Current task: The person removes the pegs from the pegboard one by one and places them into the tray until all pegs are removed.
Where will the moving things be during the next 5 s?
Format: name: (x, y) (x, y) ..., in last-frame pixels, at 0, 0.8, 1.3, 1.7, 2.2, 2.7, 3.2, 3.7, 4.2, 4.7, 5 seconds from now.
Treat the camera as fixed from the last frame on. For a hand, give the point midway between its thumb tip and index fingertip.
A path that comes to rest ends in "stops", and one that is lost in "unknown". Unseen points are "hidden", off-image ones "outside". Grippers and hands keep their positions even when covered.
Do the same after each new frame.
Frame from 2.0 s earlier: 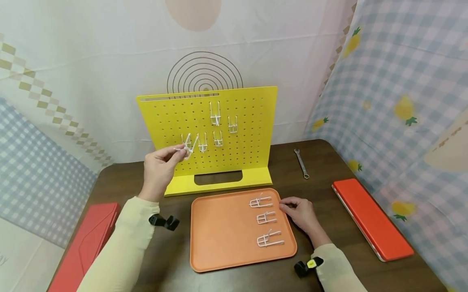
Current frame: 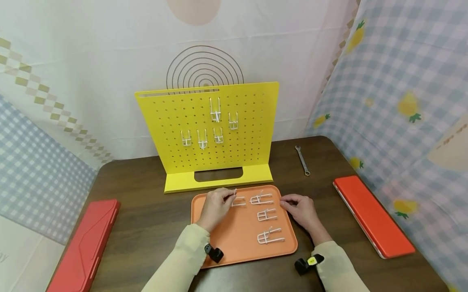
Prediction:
left hand: (238, 193) (236, 194) (235, 194) (235, 194) (235, 194) (223, 181) (205, 153) (206, 145) stops

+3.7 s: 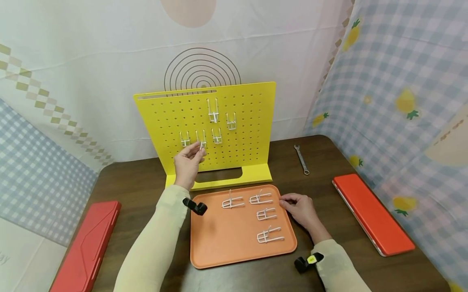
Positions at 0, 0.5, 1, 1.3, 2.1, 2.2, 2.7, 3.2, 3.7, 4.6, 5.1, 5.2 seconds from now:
white wire peg hook: (202, 141) (201, 140) (202, 140) (201, 140) (198, 169) (198, 180) (194, 213) (219, 220) (235, 219) stops
left hand: (204, 145) (206, 145) (206, 145) (205, 145) (198, 172) (197, 180) (194, 204) (219, 212) (236, 211) stops

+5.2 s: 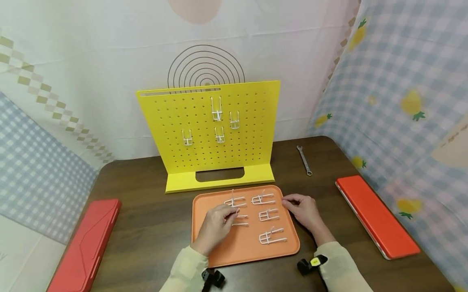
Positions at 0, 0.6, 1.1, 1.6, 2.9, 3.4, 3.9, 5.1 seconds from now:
left hand: (240, 212) (241, 212) (241, 213) (242, 213) (228, 204) (185, 163) (191, 144) (192, 142)

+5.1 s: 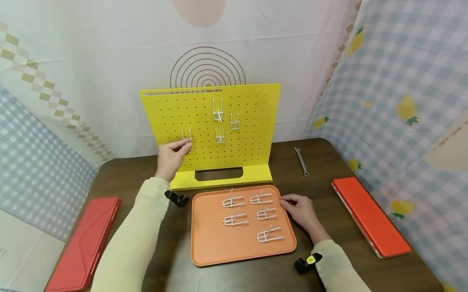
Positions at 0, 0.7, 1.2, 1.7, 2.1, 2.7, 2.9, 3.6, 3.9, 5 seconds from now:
small white wire peg hook: (187, 140) (188, 162) (198, 188) (206, 205) stops
left hand: (193, 142) (189, 162) (200, 181) (210, 196) (211, 200) (212, 200) (212, 200) (211, 198) (208, 183) (221, 124)

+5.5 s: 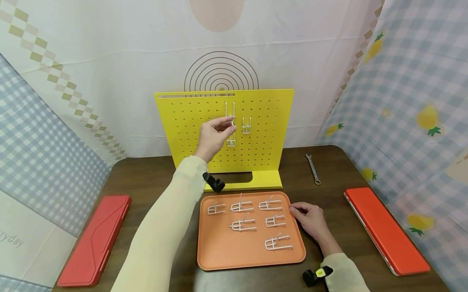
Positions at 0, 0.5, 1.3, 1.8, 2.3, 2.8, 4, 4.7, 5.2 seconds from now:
large white wire peg hook: (230, 115) (230, 116) (230, 115) (230, 114) (232, 124) (230, 148) (213, 230) (239, 243) (247, 246)
left hand: (236, 123) (236, 122) (238, 120) (237, 120) (238, 131) (232, 160) (216, 220) (242, 238) (247, 241)

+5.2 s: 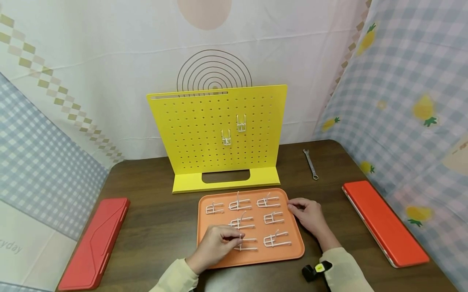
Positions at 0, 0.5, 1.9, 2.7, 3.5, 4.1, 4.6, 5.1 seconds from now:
left hand: (245, 239) (245, 240) (246, 239) (245, 239) (232, 202) (227, 148) (230, 143) (232, 142)

